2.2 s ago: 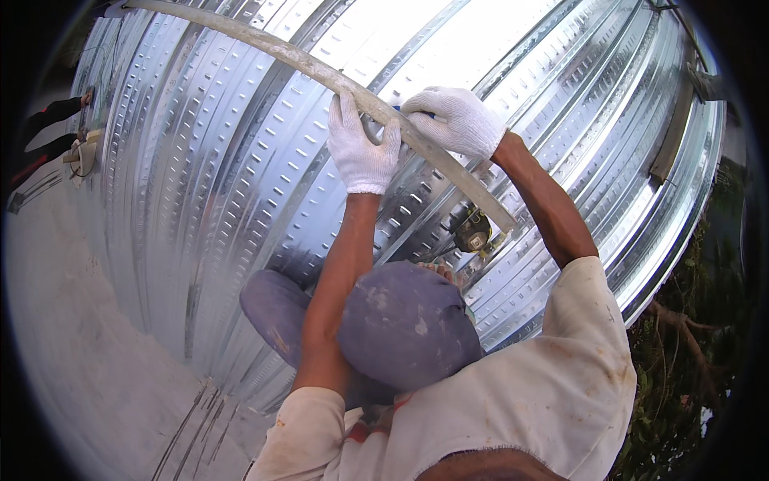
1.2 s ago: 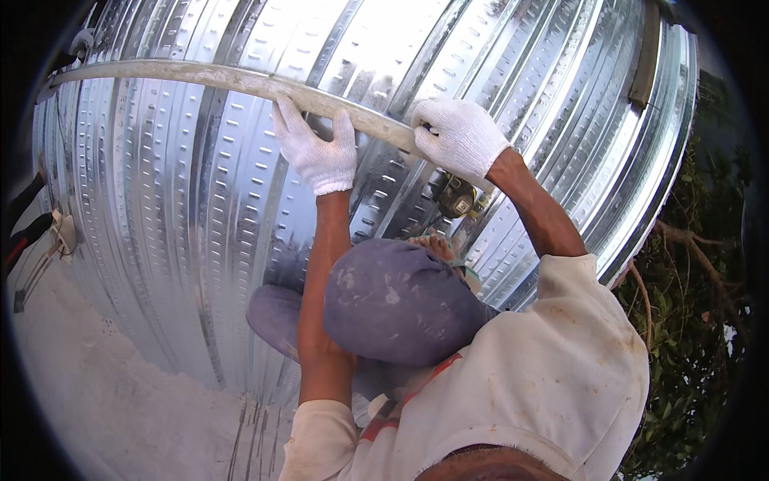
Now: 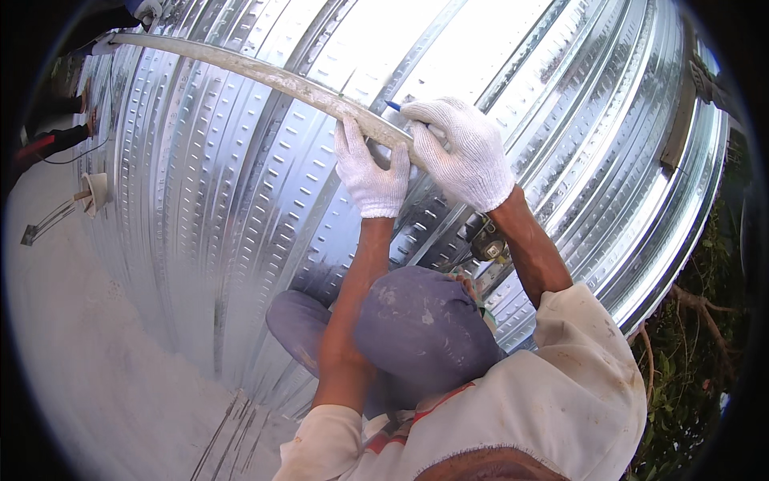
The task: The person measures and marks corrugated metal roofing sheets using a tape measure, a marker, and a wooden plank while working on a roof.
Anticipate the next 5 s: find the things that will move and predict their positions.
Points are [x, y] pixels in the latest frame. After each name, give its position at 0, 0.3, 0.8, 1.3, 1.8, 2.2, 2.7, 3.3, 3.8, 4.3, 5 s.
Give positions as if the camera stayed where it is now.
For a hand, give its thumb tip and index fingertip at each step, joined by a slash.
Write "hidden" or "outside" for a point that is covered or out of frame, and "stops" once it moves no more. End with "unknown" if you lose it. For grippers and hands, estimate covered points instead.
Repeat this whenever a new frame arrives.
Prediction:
long wooden plank: [315, 94] [296, 86] [288, 83] [320, 95] [275, 87] [258, 66] [250, 62] [264, 66] [299, 88] [317, 96] [299, 93]
blue marker: [398, 108] hidden hidden hidden [247, 55] [210, 38] [172, 23] [138, 14] hidden hidden hidden
left hand: [404, 144]/[344, 115] [399, 144]/[350, 113] [404, 145]/[350, 113] [403, 144]/[350, 115] [398, 149]/[342, 120] [416, 151]/[366, 116] [417, 150]/[367, 111] [419, 146]/[363, 112] [399, 139]/[347, 114] [399, 139]/[347, 111] [393, 139]/[340, 115]
right hand: [415, 126]/[408, 109] [312, 76]/[307, 68] [292, 75]/[301, 70] [373, 118]/[385, 112] [277, 46]/[274, 42] [200, 37]/[204, 35] [162, 28]/[164, 22] [168, 14]/outside unknown

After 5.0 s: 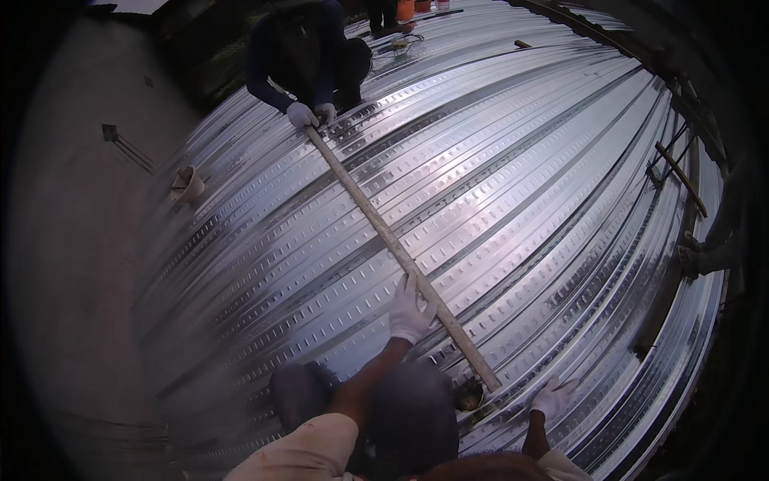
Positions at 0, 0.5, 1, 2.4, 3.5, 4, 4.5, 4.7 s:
long wooden plank: [394, 247] [420, 243] [436, 251] [435, 273] [399, 261] [334, 276] [301, 297] [301, 297]
blue marker: hidden hidden hidden hidden hidden [333, 138] [333, 138] [375, 162]
left hand: [433, 301]/[410, 272] [435, 303]/[410, 273] [424, 301]/[402, 272] [437, 298]/[414, 270] [434, 269]/[401, 250] [367, 283]/[350, 269] [339, 334]/[335, 323] [342, 335]/[346, 328]
right hand: [556, 376]/[578, 379] [558, 379]/[580, 383] [553, 378]/[575, 382] [560, 377]/[583, 379] [559, 373]/[579, 376] [561, 354]/[583, 354] [327, 142]/[344, 107] [318, 150]/[330, 122]

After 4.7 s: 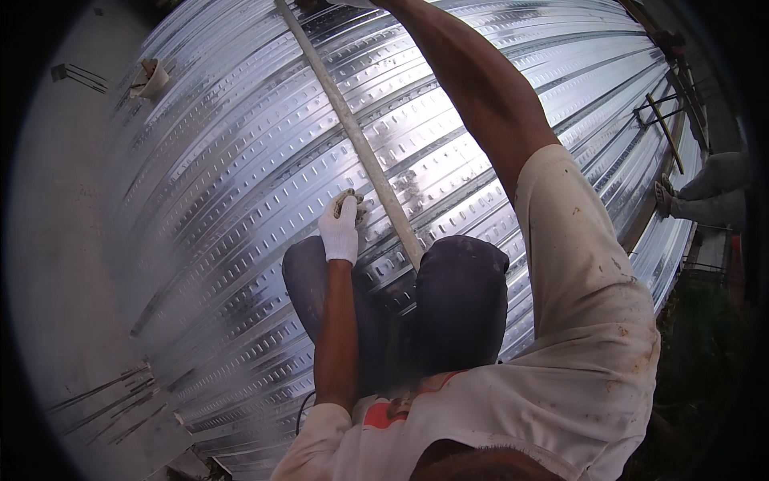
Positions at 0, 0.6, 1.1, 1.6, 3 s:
blue marker: [389, 23] [522, 135] [500, 269] hidden hidden
left hand: [348, 198]/[348, 192] [243, 266]/[239, 259] [254, 335]/[252, 333] [294, 355]/[296, 355] [282, 330]/[291, 331]
right hand: outside [514, 149]/[510, 143] [481, 281]/[505, 253] [457, 286]/[472, 240] [383, 284]/[378, 245]

